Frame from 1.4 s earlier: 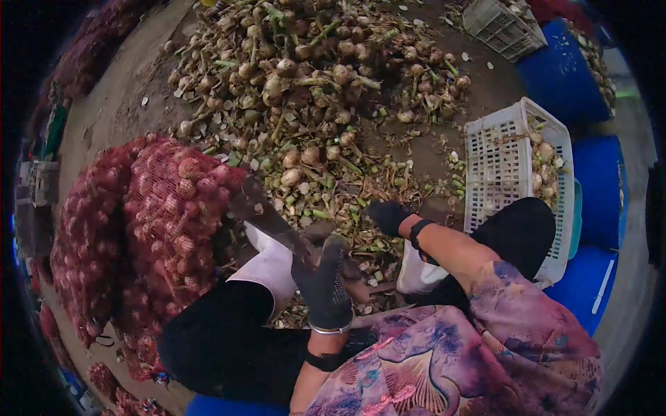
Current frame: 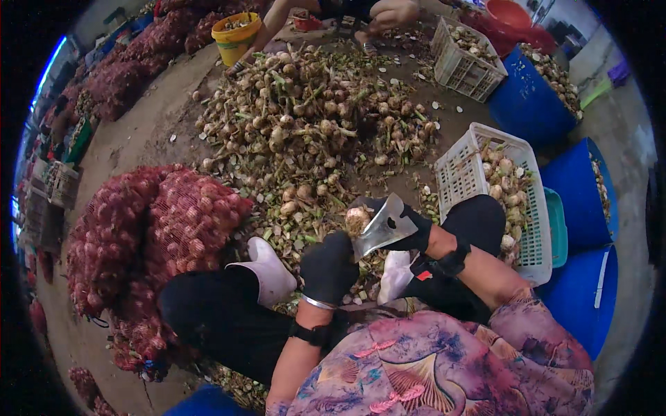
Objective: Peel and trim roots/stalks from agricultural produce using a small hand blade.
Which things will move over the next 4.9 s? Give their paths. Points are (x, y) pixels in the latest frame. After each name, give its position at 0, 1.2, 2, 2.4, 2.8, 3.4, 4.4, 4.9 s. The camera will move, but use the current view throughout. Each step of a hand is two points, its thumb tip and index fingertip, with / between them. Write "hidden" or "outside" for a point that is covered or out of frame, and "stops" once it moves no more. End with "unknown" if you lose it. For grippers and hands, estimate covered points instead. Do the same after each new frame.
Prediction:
wide metal trimming knife: (381, 229) (272, 218) (277, 221) (325, 207) (357, 218) (299, 219) (345, 228) (357, 232)
garlic bulb: (357, 219) (494, 157) hidden hidden hidden hidden hidden hidden
garlic bulb: (334, 178) (334, 178) (337, 184) (324, 188) (337, 216) (378, 272) (390, 231) (522, 163)
left hand: (351, 257)/(343, 245) (309, 230)/(303, 231) (314, 232)/(307, 231) (336, 234)/(324, 233) (333, 251)/(329, 242) (304, 248)/(297, 240) (366, 255)/(359, 250) (369, 256)/(362, 251)
right hand: (374, 244)/(358, 208) (492, 161)/(496, 144) (333, 191)/(346, 187) (321, 203)/(319, 178) (353, 241)/(346, 225) (383, 296)/(360, 263) (390, 211)/(384, 219) (520, 161)/(521, 155)

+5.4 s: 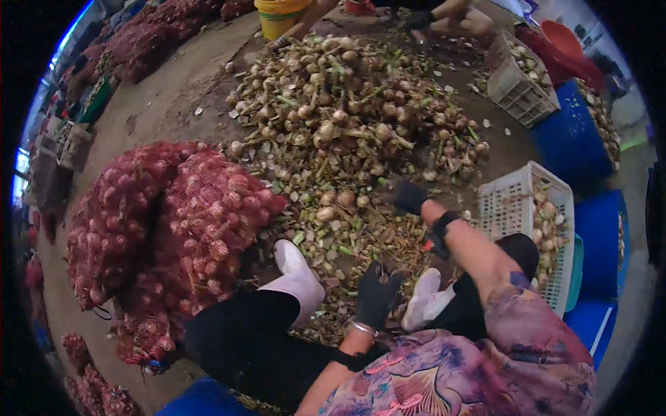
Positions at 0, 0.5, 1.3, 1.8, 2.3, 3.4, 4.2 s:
wide metal trimming knife: (383, 260) (373, 254) (417, 258) (434, 274) (432, 269) (398, 265) (403, 266)
garlic bulb: (362, 201) (362, 201) (397, 252) (402, 256) (426, 275) (452, 262) hidden
left hand: (401, 275)/(390, 265) (394, 277)/(376, 263) (394, 291)/(386, 277) (400, 302)/(399, 296) (399, 290)/(396, 278) (414, 297)/(407, 290) (417, 288)/(409, 280)
right hand: (391, 199)/(391, 187) (358, 210)/(360, 203) (400, 271)/(392, 247) (411, 270)/(407, 253) (431, 294)/(424, 260) (441, 267)/(437, 259) (538, 193)/(527, 177)

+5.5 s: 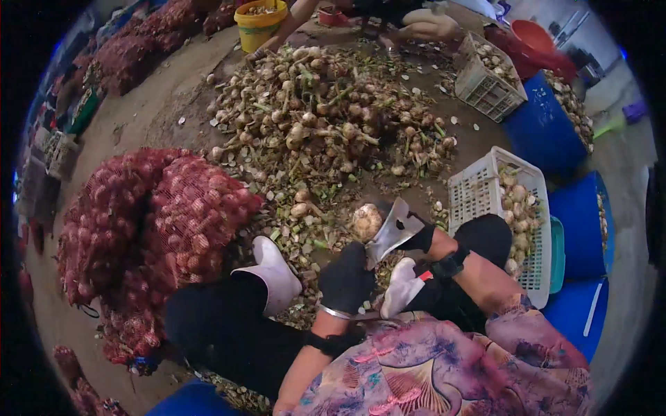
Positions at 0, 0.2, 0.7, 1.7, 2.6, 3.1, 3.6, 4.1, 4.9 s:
wide metal trimming knife: (391, 232) (401, 240) (414, 260) (373, 230) (355, 248) (361, 243) (330, 243) (354, 243) (408, 245)
garlic bulb: (366, 220) (376, 227) (399, 246) (423, 258) (528, 194) hidden hidden hidden hidden
garlic bulb: (300, 210) (300, 210) (300, 210) (300, 210) (300, 210) (300, 210) (303, 203) (382, 186) (404, 243)
garlic bulb: (302, 196) (302, 196) (302, 196) (302, 196) (302, 196) (302, 196) (305, 193) (374, 178) (403, 187)
left hand: (370, 264)/(359, 251) (371, 272)/(368, 260) (374, 271)/(375, 263) (391, 273)/(385, 269) (376, 270)/(365, 266) (373, 252)/(367, 250) (350, 250)/(341, 249) (367, 254)/(358, 249) (396, 272)/(385, 260)
right hand: (383, 251)/(372, 219) (397, 260)/(390, 229) (415, 275)/(410, 253) (437, 245)/(428, 245) (538, 186)/(528, 183) (431, 179)/(428, 164) (307, 215)/(298, 203) (368, 188)/(372, 173) (414, 260)/(408, 233)

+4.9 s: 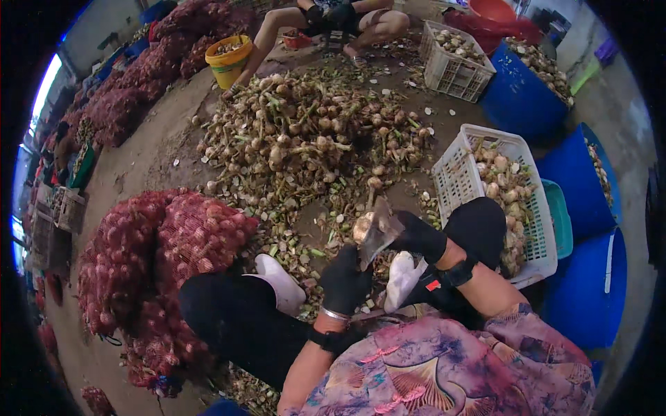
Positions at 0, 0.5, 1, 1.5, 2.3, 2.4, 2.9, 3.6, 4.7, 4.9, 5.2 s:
wide metal trimming knife: (378, 232) (408, 250) (406, 254) (332, 227) (320, 221) (339, 227) (373, 234) (328, 233) (342, 235) (351, 225) (353, 218)
garlic bulb: (364, 229) (386, 241) (392, 241) (401, 284) (358, 244) (369, 246) (393, 239) hidden hidden hidden hidden
garlic bulb: (375, 183) (375, 183) (375, 183) (375, 183) (375, 183) (375, 183) (375, 183) (375, 183) (363, 185) (346, 177) (334, 198)
left hand: (372, 259)/(359, 251) (384, 275)/(374, 265) (384, 274)/(373, 255) (342, 257)/(330, 249) (361, 253)/(352, 235) (373, 259)/(356, 236) (371, 264)/(355, 246) (344, 246)/(338, 246) (356, 250)/(347, 247) (359, 246)/(348, 243) (356, 246)/(340, 241)
right hand: (384, 244)/(374, 221) (394, 249)/(381, 233) (399, 255)/(395, 242) (393, 262)/(379, 245) (375, 231)/(372, 204) (380, 232)/(372, 221) (383, 248)/(385, 240) (508, 149)/(510, 125) (362, 194)/(369, 185) (339, 192)/(340, 181) (340, 207)/(330, 198)

